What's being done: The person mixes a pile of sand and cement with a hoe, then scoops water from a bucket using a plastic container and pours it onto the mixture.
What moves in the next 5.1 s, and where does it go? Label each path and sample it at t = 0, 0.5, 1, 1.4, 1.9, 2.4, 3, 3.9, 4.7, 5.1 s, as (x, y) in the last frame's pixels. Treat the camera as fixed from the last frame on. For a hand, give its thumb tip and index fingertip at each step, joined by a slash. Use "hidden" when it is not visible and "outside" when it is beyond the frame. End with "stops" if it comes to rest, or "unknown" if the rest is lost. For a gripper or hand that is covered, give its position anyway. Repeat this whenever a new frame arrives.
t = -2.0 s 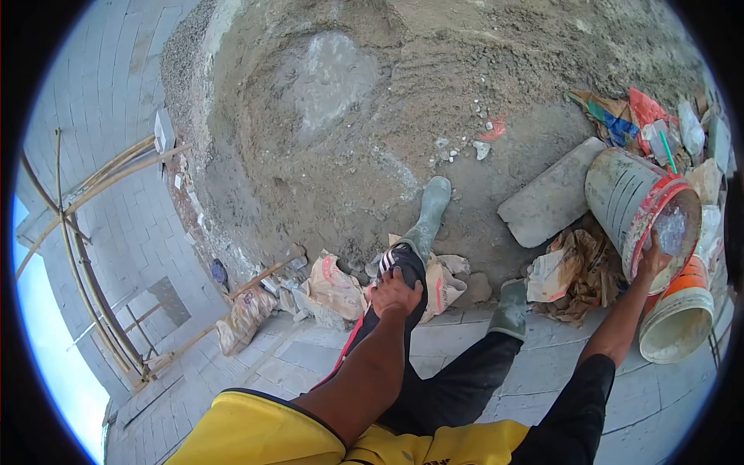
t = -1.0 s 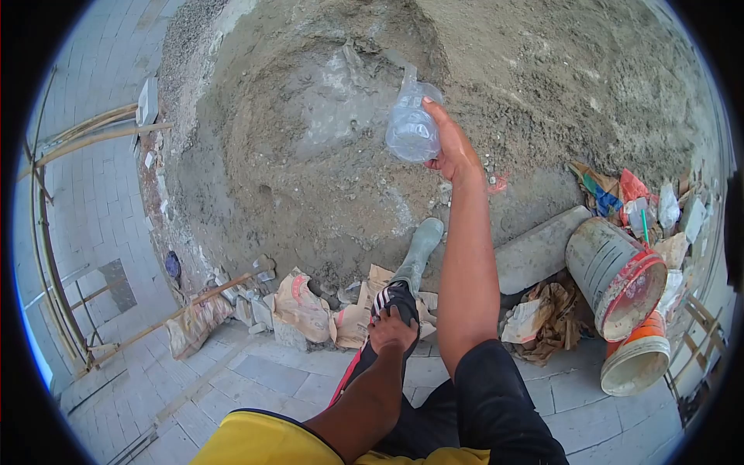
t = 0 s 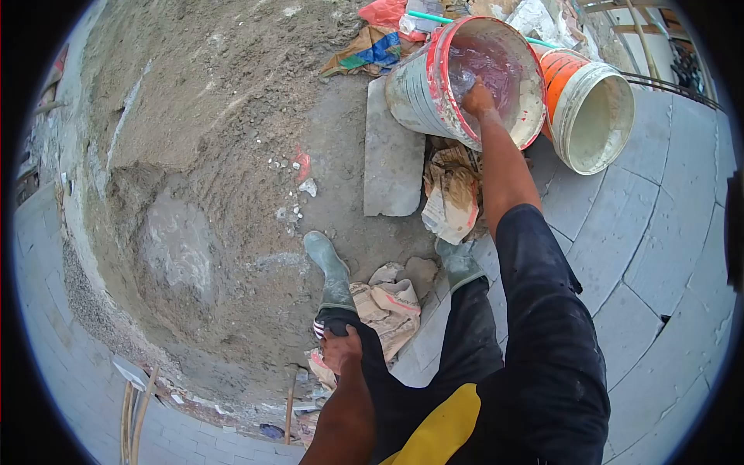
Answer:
clear plastic container: (465, 83) (529, 78) (275, 192) (171, 261) (512, 85) (460, 78) (466, 96) (479, 76) (500, 71) (395, 86)
left hand: (348, 325)/(326, 329) (346, 328)/(327, 333) (335, 336)/(324, 340) (334, 335)/(323, 340) (346, 328)/(328, 332) (354, 326)/(331, 331) (341, 333)/(327, 338) (338, 331)/(323, 335) (347, 327)/(326, 331) (338, 332)/(324, 338)
right hand: (464, 91)/(476, 75) (495, 87)/(525, 68) (245, 237)/(245, 198) (136, 282)/(154, 276) (492, 98)/(526, 63) (453, 95)/(471, 69) (420, 129)/(438, 76) (415, 111)/(457, 70) (476, 87)/(503, 62) (345, 135)/(336, 88)

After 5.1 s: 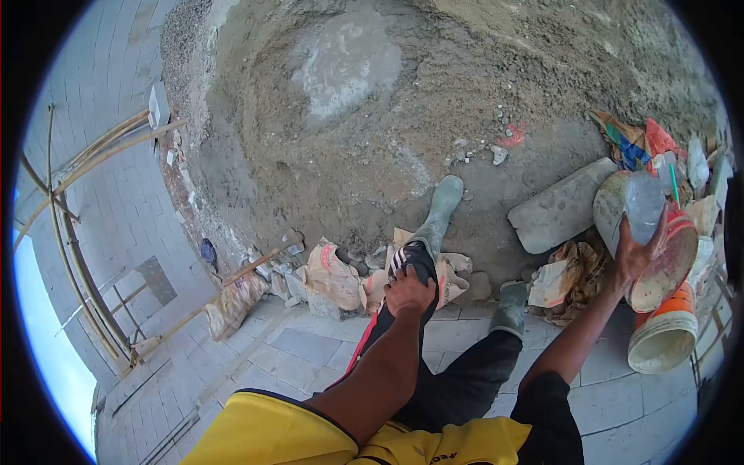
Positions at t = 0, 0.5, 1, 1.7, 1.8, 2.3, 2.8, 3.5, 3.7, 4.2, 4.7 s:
clear plastic container: (644, 206) (370, 67) (644, 250) (685, 280) (688, 274) (499, 72) (678, 236) (665, 266) stops
left hand: (429, 278)/(409, 268) (397, 277)/(382, 267) (438, 280)/(415, 265) (431, 280)/(409, 266) (429, 279)/(408, 268) (422, 274)/(405, 266) (397, 236)/(392, 226) (331, 342)/(333, 338) (311, 290)/(313, 275) (303, 177)/(312, 160) (312, 271)/(319, 258)
right hand: (630, 210)/(664, 200) (430, 100)/(450, 68) (648, 276)/(669, 271) (676, 272)/(691, 292) (677, 270)/(696, 285) (492, 107)/(506, 44) unknown

